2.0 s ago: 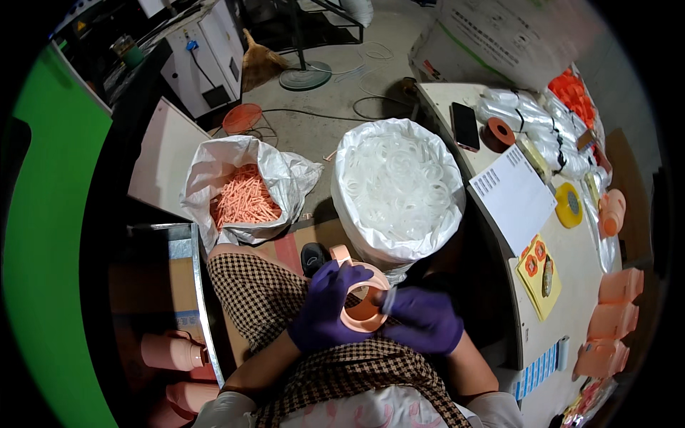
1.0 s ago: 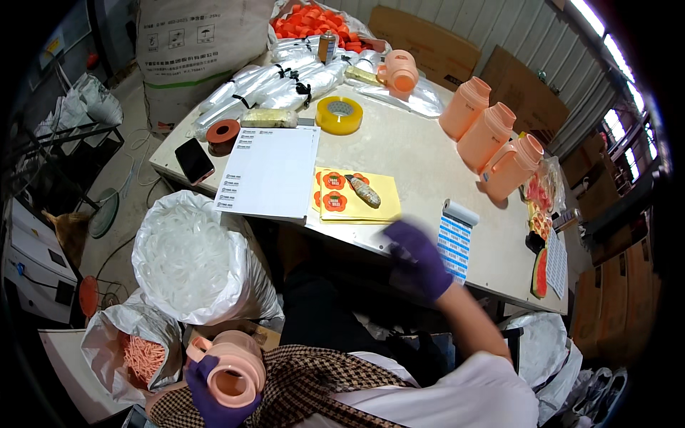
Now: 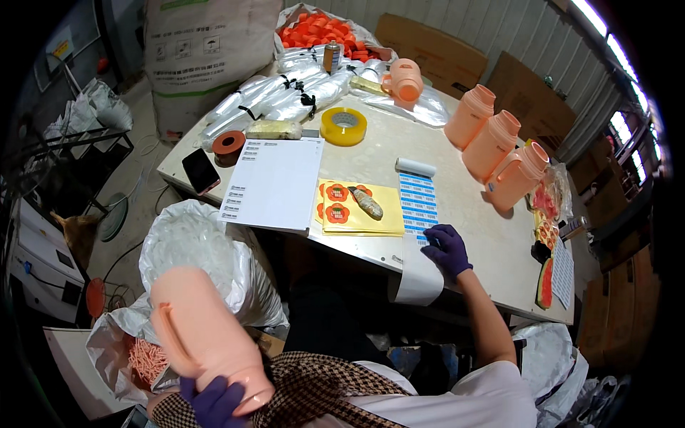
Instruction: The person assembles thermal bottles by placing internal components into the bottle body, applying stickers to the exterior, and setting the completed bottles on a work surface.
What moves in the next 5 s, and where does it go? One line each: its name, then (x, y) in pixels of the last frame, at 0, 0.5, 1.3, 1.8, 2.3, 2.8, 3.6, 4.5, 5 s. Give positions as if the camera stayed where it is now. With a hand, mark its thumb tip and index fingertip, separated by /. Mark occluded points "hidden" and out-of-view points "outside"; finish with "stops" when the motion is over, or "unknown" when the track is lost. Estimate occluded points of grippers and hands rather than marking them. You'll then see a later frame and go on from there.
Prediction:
peach thermos body with handle: (210, 337) (245, 319) (224, 323) (323, 236) (357, 207) (345, 213) (227, 379) (219, 386) (218, 379)
small knife with wrapped handle: (366, 202) (366, 202) (366, 202) (365, 195) (398, 175) (433, 154) (261, 377) (294, 222) (270, 185)
orange flower sticker: (337, 214) (337, 214) (337, 214) hidden hidden hidden (238, 382) (244, 381) (246, 379)
small blue sticker: hidden (405, 243) (197, 273) hidden hidden hidden hidden hidden hidden
left hand: (247, 401)/(237, 399) (288, 386)/(306, 378) (234, 363)/(253, 351) (337, 242)/(301, 238) (378, 194)/(342, 189) (355, 214)/(325, 205) (155, 354)/(193, 316) (150, 358)/(163, 327) (156, 353)/(169, 330)
right hand: (423, 251)/(424, 234) (407, 246)/(411, 241) (256, 247)/(256, 219) (368, 206)/(367, 188) (373, 214)/(371, 208) (440, 160)/(426, 152) (274, 386)/(253, 387) (308, 233)/(298, 218) (257, 167)/(260, 167)

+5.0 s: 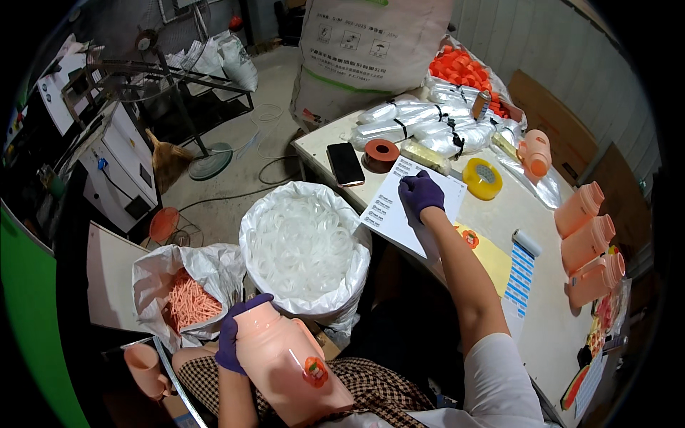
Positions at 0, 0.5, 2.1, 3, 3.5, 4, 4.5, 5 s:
peach thermos body with handle: (289, 362) (299, 366) (280, 362) (417, 362) (409, 312) (456, 249) (484, 200) (501, 165)
peach thermos body with handle: outside outside outside outside outside outside outside (141, 396)
small knife with wrapped handle: (417, 207) (403, 178) (320, 340) (484, 260) stops
orange flower sticker: (315, 371) (326, 363) hidden hidden (405, 339) hidden hidden hidden
small black-lettered logo label: hidden hidden (306, 342) (352, 372) hidden hidden hidden hidden
left hand: (239, 314)/(257, 296) (249, 310)/(258, 294) (298, 302)/(286, 292) (352, 345)/(345, 294) (334, 335)/(321, 304) (195, 396)/(189, 392) outside/(211, 427) (155, 394)/(132, 383)
right hand: (403, 183)/(403, 184) (400, 181)/(401, 178) (336, 349)/(313, 339) (376, 335)/(377, 283) (426, 301)/(413, 287) (473, 222)/(472, 210) (380, 283)/(372, 279) (342, 332)/(335, 323)

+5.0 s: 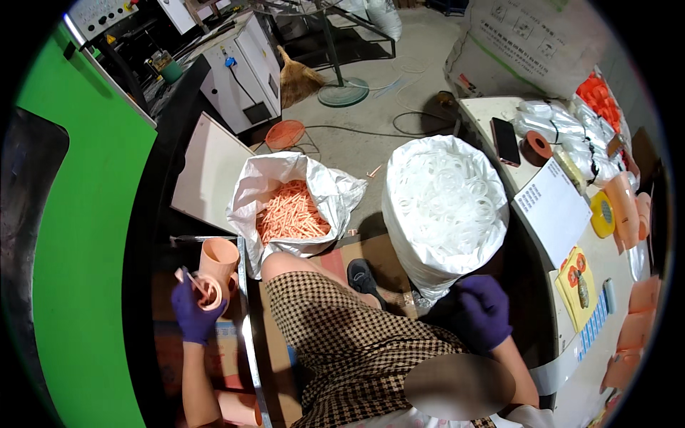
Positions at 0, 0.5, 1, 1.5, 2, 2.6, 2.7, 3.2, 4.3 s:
peach thermos body with handle: (203, 293) (425, 291) (340, 215) (351, 247) (425, 314) (443, 316) (445, 317) (432, 305) (538, 348)
translucent sealing ring: hidden hidden hidden hidden (460, 348) (464, 332) (449, 331) hidden hidden
peach plastic sprue stick: (193, 280) (429, 294) hidden hidden hidden hidden hidden hidden hidden
left hand: (220, 296)/(200, 278) (439, 327)/(431, 286) (351, 226)/(315, 197) (362, 276)/(326, 239) (430, 342)/(430, 297) (447, 343)/(456, 296) (447, 346)/(462, 294) (452, 352)/(468, 318) (489, 388)/(499, 400)
right hand: (465, 298)/(464, 287) (424, 329)/(419, 305) (384, 272)/(365, 240) (464, 202)/(462, 196) (461, 363)/(460, 353) (466, 351)/(467, 338) (455, 348)/(454, 337) (433, 346)/(429, 336) (577, 364)/(581, 364)

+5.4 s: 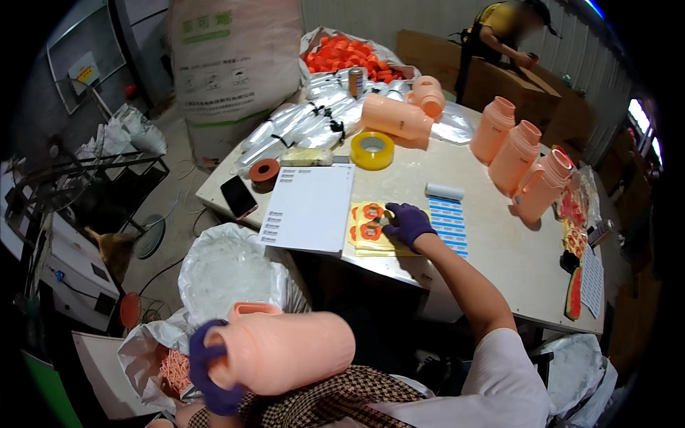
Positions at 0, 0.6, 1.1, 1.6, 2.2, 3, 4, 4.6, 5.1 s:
peach thermos body with handle: (284, 351) (273, 366) (258, 366) (275, 360) (270, 367) (270, 367) (265, 370) (280, 367) (273, 361)
small knife with wrapped handle: (389, 217) (298, 329) (301, 353) (373, 257) (391, 228) hidden (295, 373) (300, 218) (291, 222)
orange flower sticker: (372, 211) (372, 211) (372, 211) (372, 211) (372, 211) (360, 215) (273, 373) (285, 360) (285, 359)
left hand: (234, 356)/(226, 335) (201, 344)/(219, 334) (196, 328)/(209, 322) (229, 317)/(229, 307) (373, 268)/(376, 243) (313, 267)/(309, 247) (259, 352)/(225, 316) (267, 323)/(248, 306) (279, 260)/(285, 237)
right hand: (386, 225)/(390, 209) (288, 342)/(285, 313) (291, 366)/(286, 334) (379, 269)/(378, 254) (395, 231)/(393, 223) (395, 245)/(384, 227) (307, 380)/(280, 375) (307, 225)/(304, 214) (294, 222)/(297, 218)

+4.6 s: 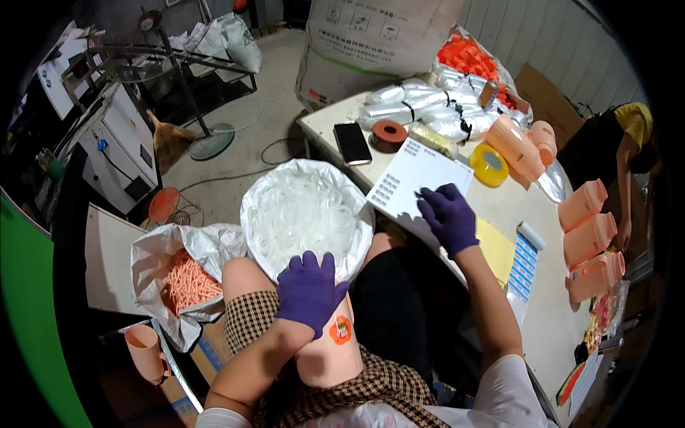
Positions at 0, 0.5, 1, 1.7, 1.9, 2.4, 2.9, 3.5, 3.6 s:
peach thermos body with handle: (326, 334) (321, 325) (321, 325) (323, 326) (321, 327) (316, 326) (313, 327) (331, 334) (341, 335)
small knife with wrapped handle: (422, 197) (399, 194) (438, 179) (380, 273) (347, 318) (336, 317) (334, 312) (467, 226) (477, 218)
orange flower sticker: (340, 330) (339, 328) (339, 328) hidden hidden hidden hidden hidden (366, 341)
left hand: (338, 285)/(325, 259) (368, 225)/(382, 206) (332, 219)/(333, 196) (322, 257)/(318, 259) (314, 260)/(313, 256) (304, 259)/(308, 251) (301, 258)/(308, 253) (313, 344)/(295, 287) (319, 345)/(302, 305)
right hand: (422, 206)/(422, 194) (398, 195)/(400, 193) (429, 164)/(429, 173) (385, 281)/(376, 261) (354, 327)/(336, 316) (344, 323)/(326, 315) (344, 318)/(325, 310) (416, 223)/(424, 190) (387, 257)/(388, 226)

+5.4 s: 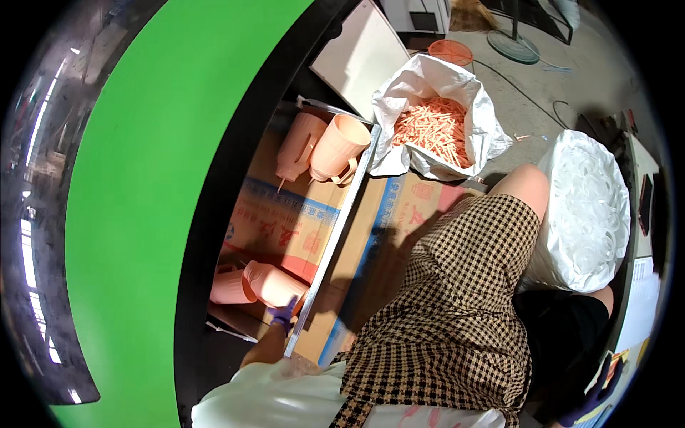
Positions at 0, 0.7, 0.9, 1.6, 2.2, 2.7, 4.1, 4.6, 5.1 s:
peach thermos body with handle: (276, 286) (494, 285) (518, 305) (527, 286) (533, 221) (411, 88) (502, 211) (543, 294) (544, 300)
peach plastic sprue stick: hidden (583, 288) (595, 314) (524, 298) hidden hidden hidden hidden hidden
left hand: (295, 295)/(266, 302) (429, 256)/(437, 235) (437, 279)/(470, 245) (519, 317)/(541, 259) (526, 271)/(545, 194) (397, 114)/(290, 59) (497, 266)/(515, 234) (489, 307)/(493, 323) (498, 305)/(502, 338)

